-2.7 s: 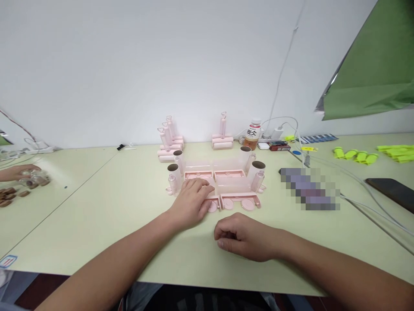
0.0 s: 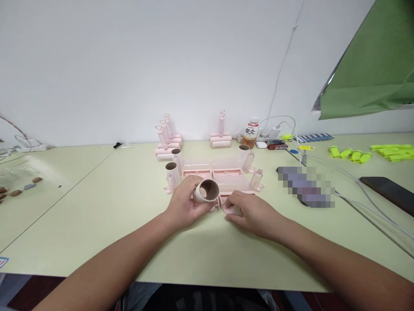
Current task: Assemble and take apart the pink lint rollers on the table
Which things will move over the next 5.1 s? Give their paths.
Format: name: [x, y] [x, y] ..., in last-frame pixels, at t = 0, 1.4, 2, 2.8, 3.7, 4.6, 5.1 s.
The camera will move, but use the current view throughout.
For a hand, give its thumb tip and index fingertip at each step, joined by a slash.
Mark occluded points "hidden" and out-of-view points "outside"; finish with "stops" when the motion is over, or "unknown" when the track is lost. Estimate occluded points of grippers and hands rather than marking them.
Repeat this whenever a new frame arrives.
white lint roll: [206, 192] [215, 199] [216, 199] [215, 198] [207, 188] [203, 187] [210, 189]
round pink end cap: [229, 208] [239, 186] [234, 192] [229, 191] [215, 178] hidden hidden
round pink end cap: [246, 203] [246, 203] hidden hidden hidden [232, 206] [232, 197]
left hand: [215, 201]/[210, 190] [218, 213]/[215, 194] [218, 214]/[215, 198] [219, 211]/[215, 193] [214, 199]/[207, 185] [207, 185]/[196, 174] [208, 184]/[203, 182]
right hand: [230, 215]/[229, 212] [242, 186]/[237, 182] [235, 201]/[244, 204] [232, 206]/[238, 200] [245, 212]/[240, 211] [233, 212]/[244, 214] [231, 203]/[235, 203]

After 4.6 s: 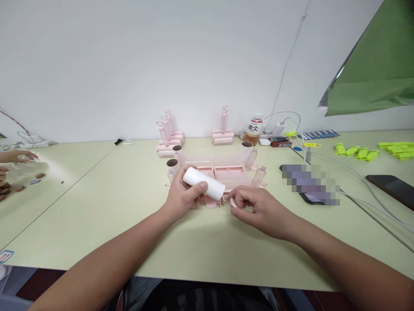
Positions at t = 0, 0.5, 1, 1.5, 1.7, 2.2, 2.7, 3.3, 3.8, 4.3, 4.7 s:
white lint roll: [204, 184] [211, 186] [211, 184] [211, 183] [211, 183] [215, 184] [219, 204] [204, 192] [202, 189] [208, 194] [213, 201]
round pink end cap: [233, 203] [234, 194] [234, 189] [233, 188] [234, 188] [237, 184] [226, 186] hidden hidden hidden hidden
pink roller frame: hidden hidden hidden hidden hidden hidden hidden [239, 194] [244, 223] [228, 230] [226, 222]
left hand: [208, 182]/[197, 171] [209, 181]/[204, 179] [207, 179]/[203, 178] [207, 178]/[203, 179] [207, 178]/[203, 180] [210, 179]/[206, 181] [226, 228]/[220, 178] [212, 209]/[210, 169] [207, 192]/[204, 167] [214, 196]/[210, 172] [219, 202]/[214, 176]
right hand: [234, 209]/[246, 211] [233, 200]/[237, 200] [236, 196]/[239, 201] [234, 195]/[236, 198] [235, 195]/[236, 199] [238, 192]/[238, 190] [236, 198]/[224, 186] [265, 205]/[264, 209] [259, 206]/[257, 210] [233, 210]/[236, 211] [232, 198]/[232, 206]

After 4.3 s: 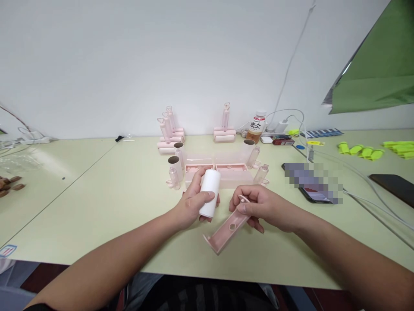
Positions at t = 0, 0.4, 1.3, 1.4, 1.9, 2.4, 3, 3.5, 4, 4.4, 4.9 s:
white lint roll: [210, 192] [215, 199] [222, 211] [223, 213] [222, 218] [219, 211] [219, 207] [218, 207] [218, 207] [218, 206] [203, 190]
pink roller frame: [230, 227] [228, 220] [235, 218] [236, 219] [238, 210] [235, 206] [234, 204] [234, 203] [232, 204] [229, 211] [214, 197]
left hand: [216, 193]/[211, 169] [221, 200]/[215, 174] [221, 230]/[249, 206] [225, 230]/[250, 208] [225, 233]/[242, 212] [219, 221]/[236, 197] [219, 217]/[236, 190] [219, 217]/[235, 190] [219, 218]/[235, 191] [220, 217]/[232, 190] [213, 196]/[208, 169]
right hand: [235, 208]/[238, 209] [234, 196]/[234, 203] [240, 204]/[234, 210] [238, 206]/[234, 212] [238, 220]/[241, 214] [233, 211]/[237, 206] [229, 205]/[234, 206] [230, 203]/[227, 202] [230, 204]/[223, 199] [233, 198]/[227, 193] [261, 167]/[263, 161]

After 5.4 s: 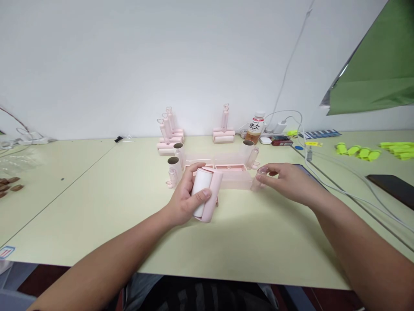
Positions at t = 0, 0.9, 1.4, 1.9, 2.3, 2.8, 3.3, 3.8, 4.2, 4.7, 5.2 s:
clear roller handle: [258, 179] [249, 209] [239, 207] [239, 203] [238, 201] [237, 203] [236, 203] [235, 203] [237, 199] [234, 188] [235, 187]
left hand: [211, 190]/[205, 166] [212, 187]/[211, 179] [215, 189]/[211, 182] [214, 189]/[209, 180] [214, 189]/[208, 179] [214, 192]/[208, 180] [217, 193]/[209, 179] [220, 196]/[211, 180] [223, 198]/[210, 175] [214, 184]/[204, 171] [212, 184]/[203, 173]
right hand: [258, 176]/[262, 183] [247, 209]/[247, 206] [236, 212]/[231, 209] [237, 208]/[232, 204] [236, 207]/[231, 202] [237, 204]/[228, 203] [236, 205]/[227, 203] [235, 206]/[227, 204] [243, 190]/[238, 189] [260, 178]/[267, 182] [258, 185]/[270, 195]

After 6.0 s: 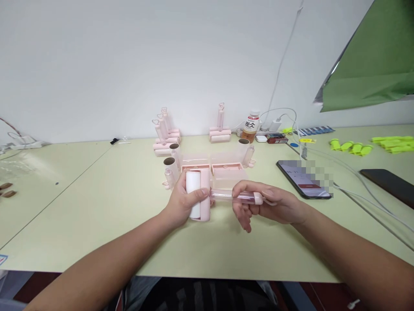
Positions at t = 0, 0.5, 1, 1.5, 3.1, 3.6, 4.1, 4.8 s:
white lint roll: [193, 192] [193, 194] [194, 194] [195, 192] [230, 147] [206, 174] [205, 177] [201, 182]
pink roller frame: [205, 195] [205, 196] [206, 196] [206, 196] [249, 151] [220, 177] [217, 180] [212, 183]
clear roller handle: [233, 196] [233, 197] [233, 199] [233, 200] [289, 165] [250, 187] [247, 188] [240, 190]
pink handle cap with loop: [260, 199] [261, 199] [264, 201] [265, 205] [340, 184] [293, 198] [287, 197] [276, 198]
translucent pink roller cover: [230, 176] [230, 176] [230, 176] [230, 176] hidden [188, 172] [191, 175] [198, 181]
left hand: [210, 189]/[202, 174] [211, 190]/[203, 176] [212, 191]/[203, 175] [210, 191]/[203, 173] [221, 155]/[217, 148] [189, 172]/[188, 158] [192, 175]/[190, 160] [201, 184]/[202, 168]
right hand: [263, 194]/[235, 199] [267, 207]/[247, 204] [263, 211]/[249, 207] [263, 220]/[248, 213] [334, 198]/[315, 190] [299, 212]/[276, 205] [294, 208]/[268, 203] [279, 211]/[258, 205]

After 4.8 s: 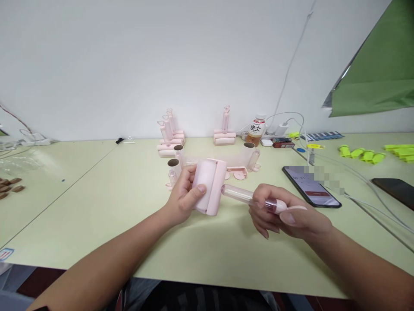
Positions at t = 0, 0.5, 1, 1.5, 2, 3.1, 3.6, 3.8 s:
white lint roll: [205, 185] [210, 173] hidden hidden hidden hidden hidden hidden
pink roller frame: [217, 187] [221, 175] [222, 139] [221, 142] [193, 130] [189, 132] stops
clear roller handle: [246, 196] [256, 175] [229, 123] [222, 127] [196, 117] [189, 120] stops
pink handle cap with loop: [285, 207] [303, 175] [236, 107] [224, 111] [200, 104] [189, 109] stops
translucent pink roller cover: [203, 185] [207, 173] [222, 142] [222, 146] [193, 135] [189, 136] stops
left hand: [206, 187]/[206, 171] [182, 161]/[198, 161] [220, 193]/[219, 189] [221, 198]/[222, 195] [225, 202]/[225, 199] [227, 211]/[230, 209] [197, 183]/[203, 182] [175, 160]/[174, 160]
right hand: [287, 219]/[264, 211] [291, 173]/[274, 173] [230, 113]/[236, 115] [223, 124]/[226, 124] [194, 113]/[200, 111] [210, 123]/[211, 121] [232, 170]/[234, 177] [229, 179]/[231, 187]

